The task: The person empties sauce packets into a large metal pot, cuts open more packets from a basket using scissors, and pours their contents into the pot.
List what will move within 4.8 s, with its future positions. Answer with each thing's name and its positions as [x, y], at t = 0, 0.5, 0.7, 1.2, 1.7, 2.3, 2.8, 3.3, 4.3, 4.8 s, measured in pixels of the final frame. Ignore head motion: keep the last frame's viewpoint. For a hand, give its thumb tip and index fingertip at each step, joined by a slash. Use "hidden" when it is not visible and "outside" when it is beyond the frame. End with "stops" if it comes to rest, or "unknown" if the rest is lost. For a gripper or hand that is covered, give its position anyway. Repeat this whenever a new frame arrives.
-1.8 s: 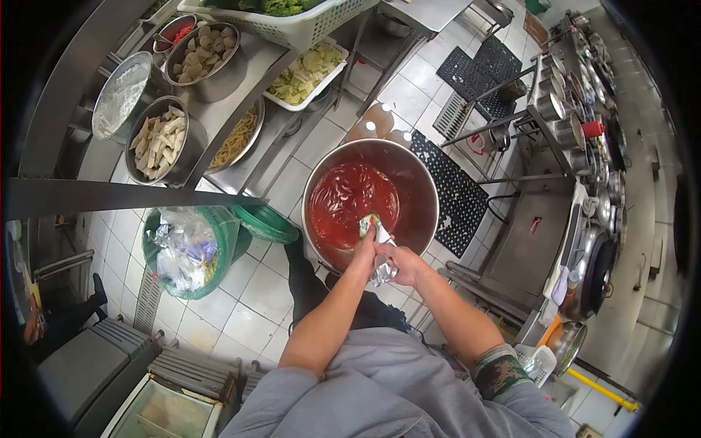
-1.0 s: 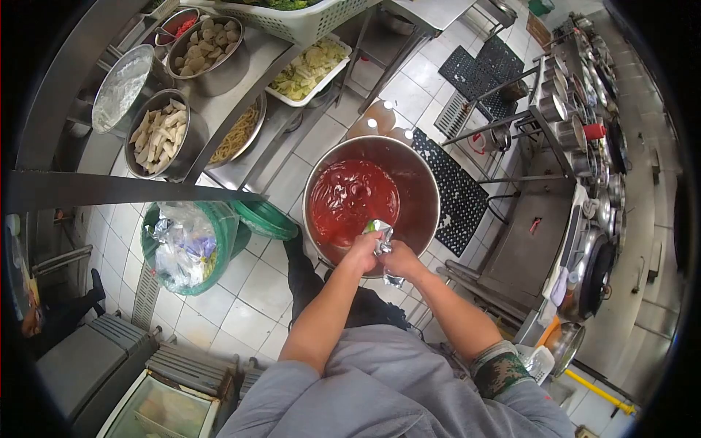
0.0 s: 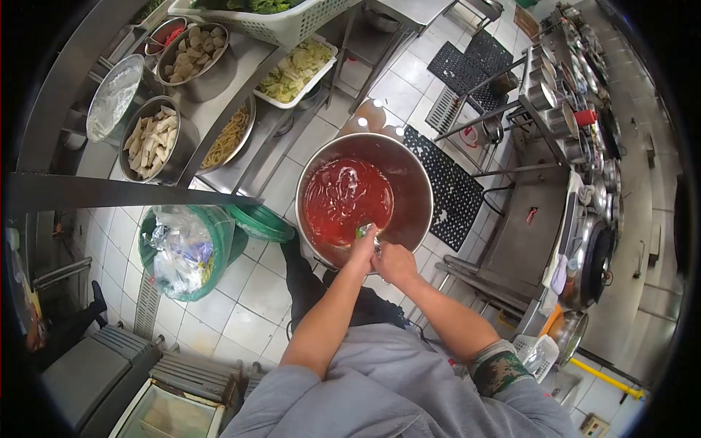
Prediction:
left hand: [374, 224]/[379, 233] [360, 222]/[371, 231] [358, 225]/[369, 232] [376, 228]/[385, 238] [369, 233]/[374, 238] [370, 223]/[375, 232] stops
right hand: [375, 256]/[385, 256] [373, 246]/[367, 266] [370, 252]/[373, 270] [382, 252]/[385, 252] [370, 244]/[370, 253] [377, 254]/[384, 266] [378, 247]/[379, 261] [378, 260]/[392, 258] [383, 241]/[374, 259] [381, 252]/[382, 258]

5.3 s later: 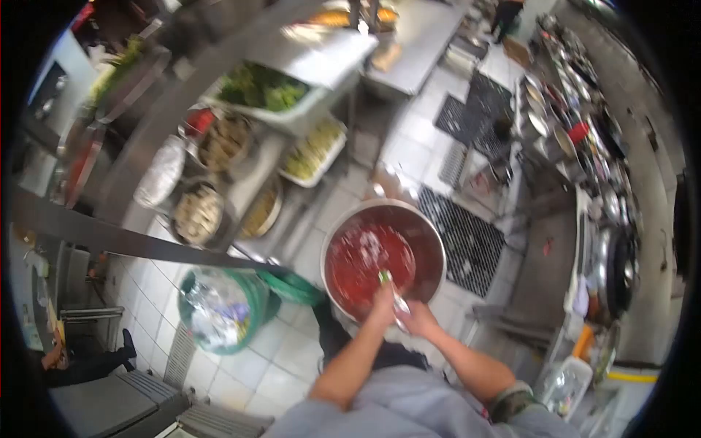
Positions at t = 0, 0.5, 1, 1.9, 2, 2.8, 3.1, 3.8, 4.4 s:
silver foil sauce packet: [395, 299] [403, 302] [399, 305] [395, 288] [402, 290] [197, 342] hidden hidden hidden
black-handled scissors: hidden hidden hidden hidden hidden hidden hidden outside [554, 429]
left hand: [388, 282]/[393, 288] [398, 279]/[404, 287] [390, 278]/[400, 288] [386, 292]/[382, 288] [361, 312]/[343, 289] outside [160, 417]/[165, 428] outside/[283, 419] outside
right hand: [396, 311]/[402, 311] [400, 313]/[412, 312] [398, 322]/[411, 317] [396, 315]/[407, 312] [400, 312]/[408, 310] [211, 369]/[225, 356] [330, 398]/[335, 397] outside [543, 432]/[551, 428]

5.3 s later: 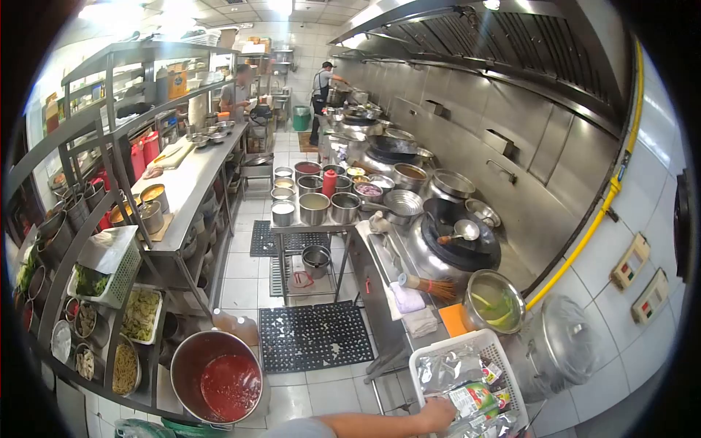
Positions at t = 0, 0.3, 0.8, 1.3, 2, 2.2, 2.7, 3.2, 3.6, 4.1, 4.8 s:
silver foil sauce packet: [471, 401] [481, 397] [521, 406] [499, 393] [489, 390] [489, 392] [505, 387] [490, 391] [489, 393] [489, 391] [473, 383]
black-handled scissors: hidden hidden [535, 419] [534, 391] [532, 386] [523, 385] [526, 403] [511, 401] [511, 391] [506, 389] [494, 383]
left hand: [447, 416]/[447, 412] [464, 398]/[460, 397] [496, 421]/[496, 418] [497, 391]/[497, 382] [482, 386]/[479, 383] [503, 382]/[500, 374] [512, 377]/[513, 374] [498, 377]/[498, 373] [498, 378]/[496, 375] [500, 377]/[499, 374] [468, 372]/[468, 364]
right hand: [507, 437]/[516, 430] outside [538, 409]/[528, 398] [506, 395]/[508, 388] [508, 388]/[511, 386] [501, 385]/[504, 385] [506, 420]/[520, 410] [493, 417]/[509, 399] [500, 409]/[514, 395] [489, 400]/[504, 393] [475, 396]/[492, 392]

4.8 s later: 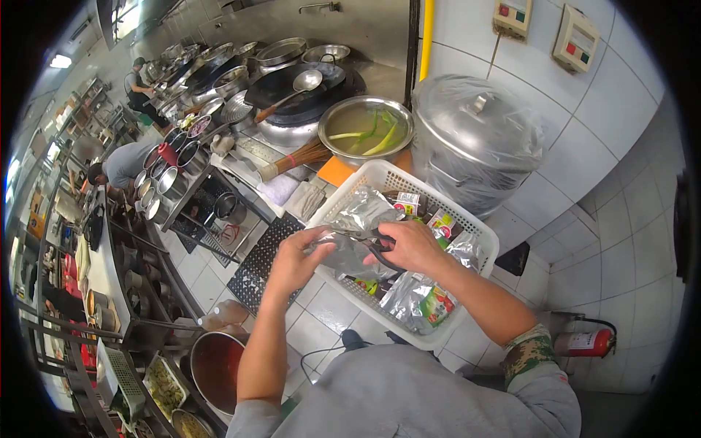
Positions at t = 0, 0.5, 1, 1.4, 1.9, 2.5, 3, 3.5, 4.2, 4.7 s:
silver foil sauce packet: [346, 252] [353, 253] [350, 258] [340, 308] outside outside outside outside outside outside
black-handled scissors: [369, 241] [377, 242] [433, 249] [439, 260] hidden hidden hidden hidden hidden hidden
left hand: [330, 243]/[327, 232] [340, 239]/[339, 237] [335, 244]/[336, 243] [330, 297]/[320, 294] outside outside outside outside outside outside
right hand: [369, 262]/[394, 244] [372, 271]/[396, 247] [425, 282]/[438, 256] [456, 263]/[447, 249] [392, 289]/[379, 275] outside outside outside outside outside

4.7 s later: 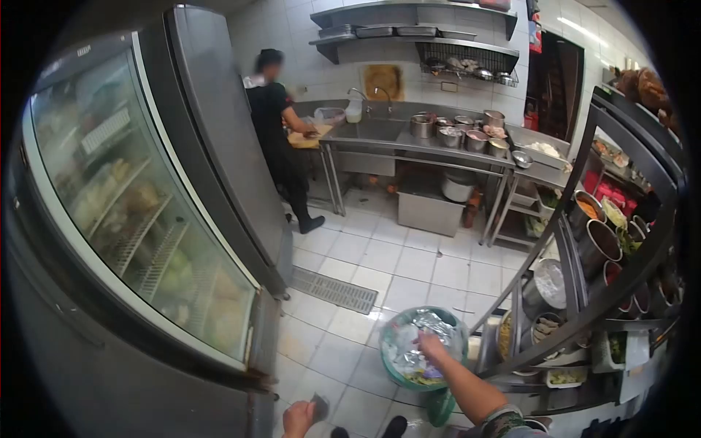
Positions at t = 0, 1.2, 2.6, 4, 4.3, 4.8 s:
silver foil sauce packet: [318, 408] outside outside outside outside outside
left hand: [316, 403]/[309, 408] outside outside outside outside outside
right hand: [418, 330]/[414, 345] outside unknown

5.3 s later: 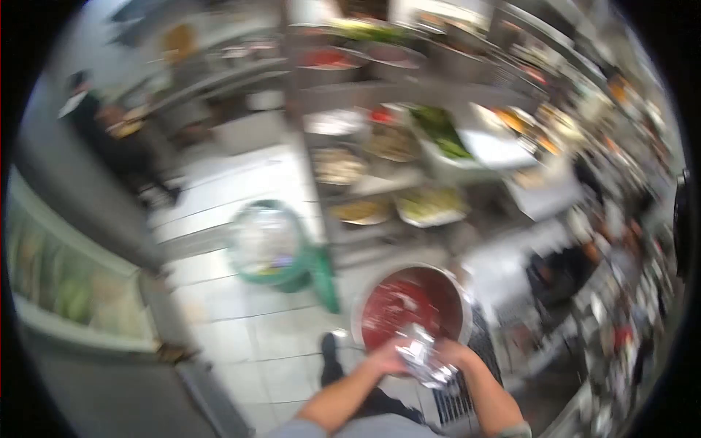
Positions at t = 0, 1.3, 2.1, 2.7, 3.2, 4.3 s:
left hand: [412, 338]/[425, 345] [412, 337]/[416, 342] [427, 342]/[428, 348] [414, 335]/[421, 337] [409, 336]/[414, 340] [418, 337]/[420, 343]
right hand: [428, 359]/[428, 354] [419, 351]/[416, 361] [422, 365]/[427, 360] [420, 355]/[418, 364] [416, 364]/[426, 362] [421, 367]/[426, 370]

